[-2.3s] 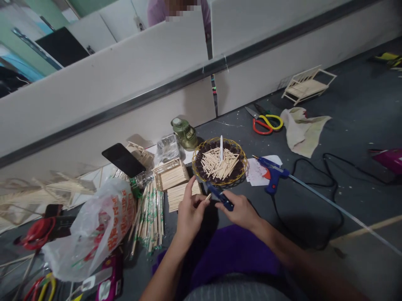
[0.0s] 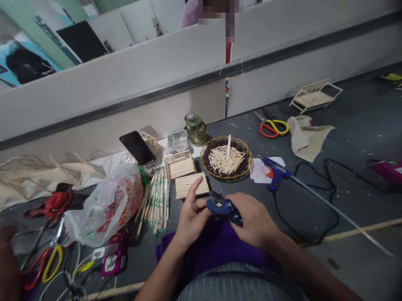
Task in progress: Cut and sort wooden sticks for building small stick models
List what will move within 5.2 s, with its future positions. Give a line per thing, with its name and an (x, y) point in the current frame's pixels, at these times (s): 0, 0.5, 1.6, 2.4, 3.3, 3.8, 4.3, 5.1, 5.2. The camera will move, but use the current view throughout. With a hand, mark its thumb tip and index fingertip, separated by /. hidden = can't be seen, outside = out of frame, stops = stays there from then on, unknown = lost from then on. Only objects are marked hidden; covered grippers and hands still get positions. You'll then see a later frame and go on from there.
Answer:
blue-handled cutter: (227, 210) (228, 209) (228, 209) (239, 193) (229, 210) (227, 209) (225, 208) (227, 211) (227, 211)
left hand: (217, 207)/(200, 178) (219, 205)/(203, 178) (219, 204)/(205, 178) (217, 198)/(203, 176) (216, 204)/(207, 179) (215, 205)/(207, 179) stops
right hand: (234, 216)/(225, 203) (233, 215)/(226, 206) (233, 216)/(229, 211) (234, 198)/(232, 196) (234, 218)/(227, 208) stops

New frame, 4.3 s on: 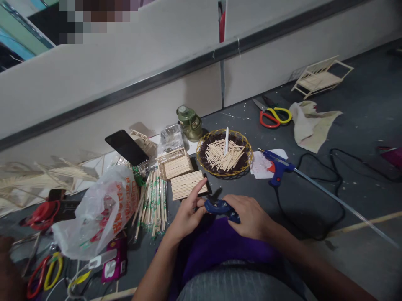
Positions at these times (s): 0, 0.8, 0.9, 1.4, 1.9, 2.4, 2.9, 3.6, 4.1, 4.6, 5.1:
blue-handled cutter: (225, 209) (226, 213) (226, 213) (238, 196) (230, 214) (227, 208) stops
short wooden stick pieces: hidden hidden hidden (209, 199) (199, 199) (196, 200) (193, 199) (185, 190) (184, 186) (183, 187) (183, 198)
left hand: (210, 206)/(203, 180) (211, 207)/(205, 180) (210, 207)/(206, 180) (210, 200)/(196, 176) (197, 199)/(181, 176) (191, 202)/(178, 177) (191, 206)/(176, 178) (184, 194)/(167, 169) (182, 194)/(163, 172) (181, 197)/(167, 171) (189, 199)/(154, 185)
right hand: (231, 219)/(224, 209) (233, 222)/(222, 210) (233, 222)/(223, 210) (230, 201)/(229, 197) (229, 221)/(225, 203) (212, 200)/(207, 197) (206, 180)/(209, 171) (184, 189)/(186, 190) (182, 180)/(189, 180) (181, 182)/(188, 182) (180, 190)/(186, 189)

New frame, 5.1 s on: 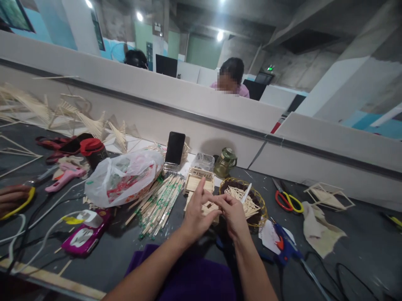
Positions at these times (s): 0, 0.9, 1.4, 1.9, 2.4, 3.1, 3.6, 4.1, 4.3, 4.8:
off-white cloth rag: (321, 229) (321, 229) (321, 229) (321, 229) (321, 229) (321, 229) (321, 229) (321, 229) (323, 225) (290, 192)
short wooden stick pieces: (214, 205) (237, 202) (223, 215) (214, 205) (194, 194) (197, 195) (204, 198) (205, 199) (197, 193) (200, 194)
left hand: (219, 209)/(202, 178) (194, 204)/(188, 173) (162, 240)/(167, 199) (218, 212)/(207, 183) (197, 191)/(184, 178) (201, 194)/(188, 180) (205, 196)/(191, 181) (207, 197)/(192, 180) (199, 192)/(184, 179) (204, 194)/(187, 180)
right hand: (215, 196)/(215, 201) (238, 197)/(238, 200) (226, 208)/(225, 210) (215, 202)/(214, 206) (209, 200)/(207, 203) (210, 203)/(207, 205) (206, 200)/(205, 204) (236, 200)/(233, 203) (293, 207)/(296, 213) unknown

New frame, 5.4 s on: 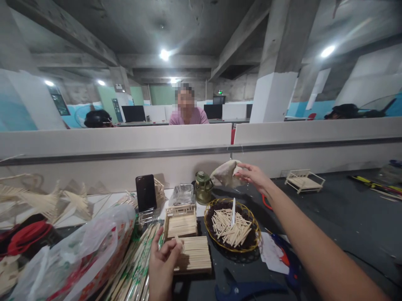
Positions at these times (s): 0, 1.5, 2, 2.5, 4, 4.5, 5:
off-white cloth rag: (227, 173) (234, 152) (234, 152) (234, 152) hidden hidden hidden
short wooden stick pieces: (178, 241) (183, 244) (186, 246) (189, 256) (191, 256) (189, 254) (194, 257)
left hand: (181, 241)/(163, 228) (186, 242)/(169, 228) (186, 244)/(170, 228) (189, 251)/(178, 231) (190, 252)/(175, 230) (191, 255)/(172, 228) (198, 261)/(176, 228)
right hand: (237, 172)/(237, 165) (218, 170)/(218, 164) (204, 232)/(203, 233) (195, 265)/(186, 250) (197, 255)/(194, 237) (192, 252)/(191, 246) (193, 254)/(196, 257)

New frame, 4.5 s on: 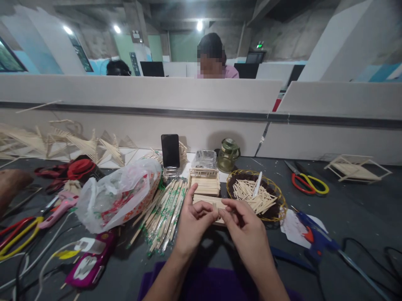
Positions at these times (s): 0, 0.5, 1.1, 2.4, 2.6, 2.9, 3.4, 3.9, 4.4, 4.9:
short wooden stick pieces: (216, 210) (221, 213) (222, 214) (225, 212) (223, 214) (226, 219) (223, 215) (232, 205) hidden hidden
left hand: (219, 212)/(196, 185) (226, 218)/(201, 186) (227, 218)/(203, 188) (226, 217)/(201, 187) (229, 220)/(203, 188) (230, 225)/(202, 187) (227, 219)/(200, 185) (223, 217)/(200, 185) (205, 222)/(190, 182) (205, 218)/(191, 183)
right hand: (221, 210)/(219, 204) (220, 211)/(221, 214) (224, 212)/(222, 216) (232, 209)/(226, 207) (225, 214)/(222, 218) (226, 211)/(222, 216) (224, 208)/(221, 212) (231, 207)/(232, 213) (228, 205)/(229, 212) (217, 204)/(219, 209)

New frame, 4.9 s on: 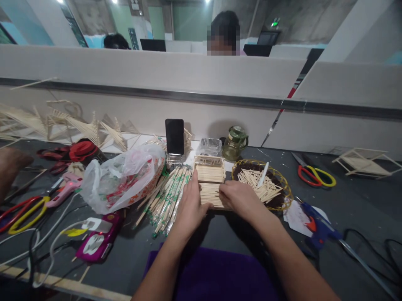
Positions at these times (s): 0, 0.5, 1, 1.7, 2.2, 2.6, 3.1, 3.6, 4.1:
blue-handled cutter: (294, 244) (294, 244) (294, 244) (294, 244) (294, 244) (294, 244) (262, 235) (264, 229) (279, 227)
short wooden stick pieces: hidden hidden (220, 194) (209, 189) (214, 193) (214, 192) (210, 188) (213, 188) (216, 194)
left hand: (210, 204)/(197, 169) (209, 200)/(194, 169) (222, 194)/(203, 173) (210, 185)/(193, 173) (212, 187)/(197, 174) (216, 190)/(199, 174) (213, 186)/(198, 175) (215, 188)/(200, 174) (217, 189)/(201, 175)
right hand: (223, 192)/(224, 196) (224, 190)/(225, 194) (224, 196)/(220, 179) (226, 184)/(227, 189) (219, 193)/(219, 199) (215, 194)/(215, 201) (265, 251)/(264, 244) (262, 237)/(261, 238) (220, 198)/(217, 184)

